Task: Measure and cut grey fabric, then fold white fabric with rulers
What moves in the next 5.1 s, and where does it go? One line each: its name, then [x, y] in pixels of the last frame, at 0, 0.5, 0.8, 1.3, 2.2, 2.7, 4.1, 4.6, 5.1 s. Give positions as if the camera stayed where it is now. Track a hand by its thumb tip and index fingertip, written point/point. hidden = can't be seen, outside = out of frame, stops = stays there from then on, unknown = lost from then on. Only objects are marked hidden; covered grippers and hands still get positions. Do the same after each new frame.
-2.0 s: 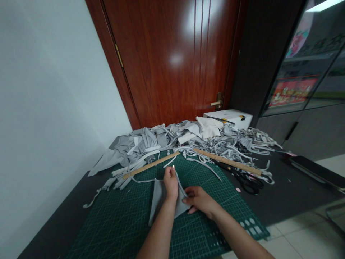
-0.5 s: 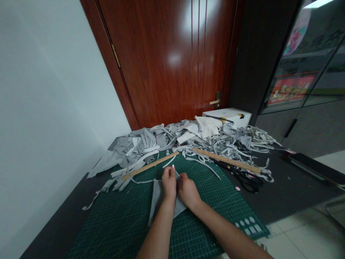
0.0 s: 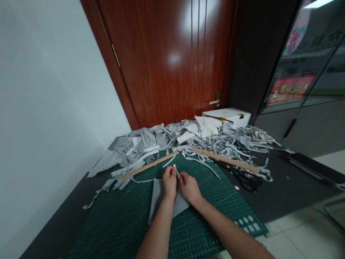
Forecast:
folded grey fabric piece: [169, 199] [177, 193] [181, 193] [183, 195] [185, 200] [186, 198] [184, 200] [186, 201] [187, 202]
left hand: [174, 166]/[176, 172] [179, 178]/[185, 177] [192, 191]/[194, 181] [205, 202]/[202, 181] [175, 195]/[175, 181] [177, 189]/[176, 188] [163, 183]/[163, 180] [165, 183]/[168, 179] [178, 193]/[174, 193]
right hand: [180, 176]/[178, 179] [192, 178]/[192, 179] [195, 179]/[195, 179] [187, 180]/[180, 180] [176, 202]/[172, 185] [178, 194]/[174, 183] [171, 190]/[171, 189] [165, 183]/[161, 179] [170, 177]/[169, 181]

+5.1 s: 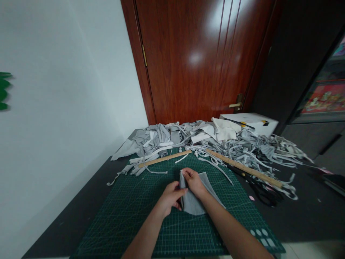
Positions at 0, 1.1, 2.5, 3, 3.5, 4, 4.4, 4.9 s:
left hand: [188, 188]/[184, 187] [182, 210]/[183, 201] [180, 201]/[176, 200] [192, 190]/[187, 184] [178, 185]/[176, 191] [181, 188]/[180, 181] [185, 178]/[182, 178] [182, 177]/[180, 177]

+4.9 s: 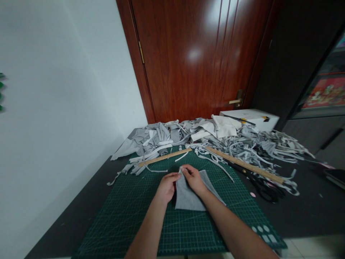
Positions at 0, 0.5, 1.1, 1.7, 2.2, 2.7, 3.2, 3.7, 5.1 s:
folded grey fabric piece: [193, 194] [194, 195] [194, 195] [194, 195] [197, 194] [202, 192] [174, 222] [195, 214] [197, 211]
left hand: [182, 175]/[181, 175] [183, 179]/[184, 179] [174, 197]/[179, 194] [184, 196]/[180, 199] [188, 203]/[187, 204] [194, 176]/[192, 170] [181, 193]/[179, 189] [201, 184]/[200, 177] [214, 204]/[202, 187]
right hand: [182, 169]/[179, 170] [182, 169]/[181, 170] [185, 167]/[183, 169] [186, 167]/[184, 168] [183, 168]/[183, 168] [188, 161]/[179, 162] [178, 179]/[175, 182] [210, 203]/[211, 181] [203, 185]/[203, 185]

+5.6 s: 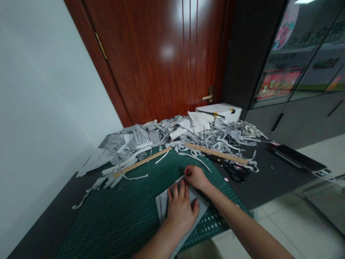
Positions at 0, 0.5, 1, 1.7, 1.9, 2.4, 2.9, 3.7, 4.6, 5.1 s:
left hand: [196, 200]/[187, 183] [198, 201]/[190, 182] [197, 203]/[191, 182] [200, 203]/[193, 182] [200, 204]/[196, 184] [202, 207]/[200, 185] [203, 209]/[198, 184] [191, 209]/[185, 184] [167, 193]/[159, 194] [158, 203]/[153, 205]
right hand: [188, 178]/[184, 176] [192, 176]/[189, 176] [194, 194]/[194, 191] [197, 187]/[195, 186] [202, 195]/[197, 188] [205, 199]/[203, 197] [194, 181]/[187, 177] [178, 192]/[173, 181] [175, 200]/[174, 181] [174, 205]/[172, 183]

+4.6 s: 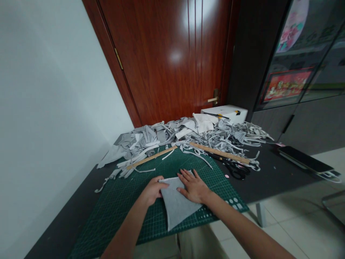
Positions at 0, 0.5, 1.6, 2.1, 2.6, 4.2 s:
left hand: [171, 183]/[164, 184] [163, 191]/[159, 193] [159, 192]/[157, 188] [157, 190]/[160, 180] [175, 191]/[176, 179] [168, 181]/[165, 180]
right hand: [178, 190]/[178, 175] [177, 193]/[176, 176] [176, 199]/[174, 180] [176, 192]/[180, 174] [178, 190]/[180, 174] [184, 183]/[190, 170]

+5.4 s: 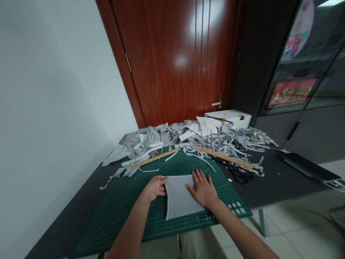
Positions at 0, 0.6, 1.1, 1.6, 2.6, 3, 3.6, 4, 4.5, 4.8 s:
folded grey fabric piece: [184, 196] [183, 196] [185, 196] [185, 195] [187, 195] [167, 196] [68, 232] [68, 225] [64, 227] hidden
right hand: [188, 184]/[193, 172] [188, 184]/[194, 172] [193, 185]/[194, 173] [189, 184]/[195, 172] [197, 182]/[206, 183] [181, 180]/[184, 181] [79, 202]/[85, 196] [70, 205]/[72, 202] [77, 218]/[84, 202] [96, 209]/[91, 195]

